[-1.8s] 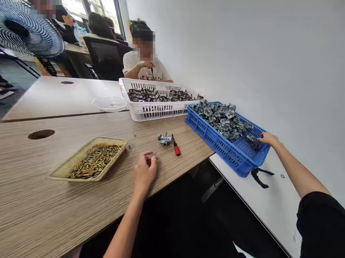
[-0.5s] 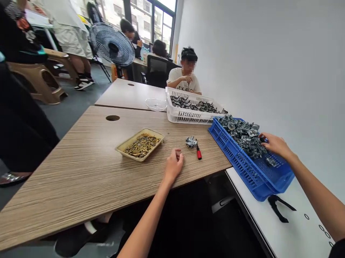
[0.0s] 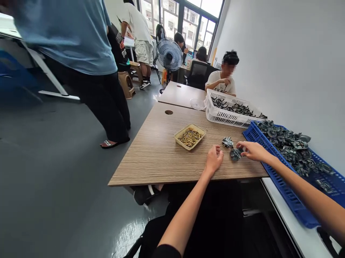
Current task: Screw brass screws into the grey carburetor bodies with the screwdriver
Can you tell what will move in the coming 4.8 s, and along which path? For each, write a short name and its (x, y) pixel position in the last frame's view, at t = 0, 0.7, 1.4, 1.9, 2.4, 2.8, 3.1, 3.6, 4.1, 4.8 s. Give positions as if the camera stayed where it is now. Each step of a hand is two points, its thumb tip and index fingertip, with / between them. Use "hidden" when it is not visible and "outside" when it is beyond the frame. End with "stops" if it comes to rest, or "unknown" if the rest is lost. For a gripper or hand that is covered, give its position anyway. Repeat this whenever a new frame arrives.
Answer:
grey carburetor body: (236, 153) (224, 154) (222, 149) (224, 149) (224, 149) (225, 147) (226, 150) (221, 149) stops
left hand: (221, 151)/(221, 148) (225, 158)/(222, 145) (221, 154)/(219, 142) (219, 155)/(223, 144) (222, 152)/(223, 146) (222, 150)/(224, 147) (220, 149)/(221, 147) (216, 146)/(215, 145) (203, 136)/(203, 136) (192, 136)/(191, 134)
right hand: (243, 154)/(238, 149) (221, 149)/(221, 146) (236, 153)/(237, 151) (236, 162)/(234, 153) stops

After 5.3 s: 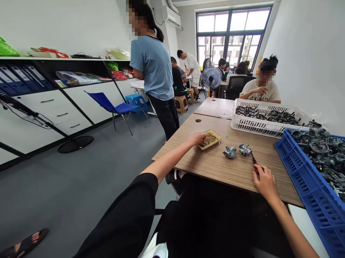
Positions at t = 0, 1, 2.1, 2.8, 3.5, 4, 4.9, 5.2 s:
brass screw: hidden hidden hidden hidden (220, 135) (233, 152) (232, 151) hidden
left hand: (202, 140)/(204, 142) (205, 141)/(205, 142) (205, 138)/(206, 140) (210, 139)/(210, 140) (219, 139)/(219, 138) (230, 152)/(230, 154) (231, 153)/(230, 157) (231, 154)/(233, 155)

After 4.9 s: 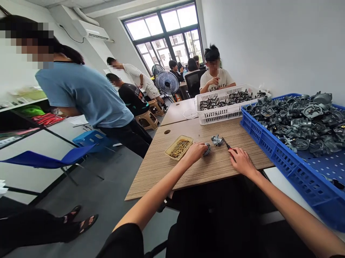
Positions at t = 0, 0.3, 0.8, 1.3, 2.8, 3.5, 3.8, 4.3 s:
red-handled screwdriver: (229, 148) (229, 148) (231, 146) (226, 144) (214, 147) stops
left hand: (206, 148)/(207, 152) (206, 149)/(208, 149) (206, 150)/(207, 149) (208, 152)/(209, 151) stops
right hand: (232, 156)/(228, 151) (231, 156)/(228, 151) (236, 151)/(234, 147) (230, 141)/(228, 142) (224, 148)/(213, 147) (225, 153)/(211, 150) (224, 152)/(212, 149) (225, 153)/(213, 152)

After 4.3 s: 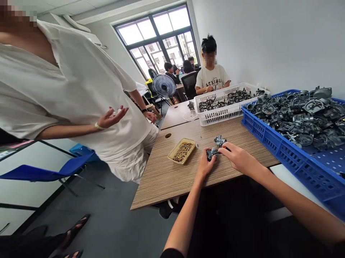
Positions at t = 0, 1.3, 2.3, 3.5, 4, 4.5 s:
right hand: (231, 153)/(219, 153) (229, 152)/(230, 150) (229, 153)/(228, 151) stops

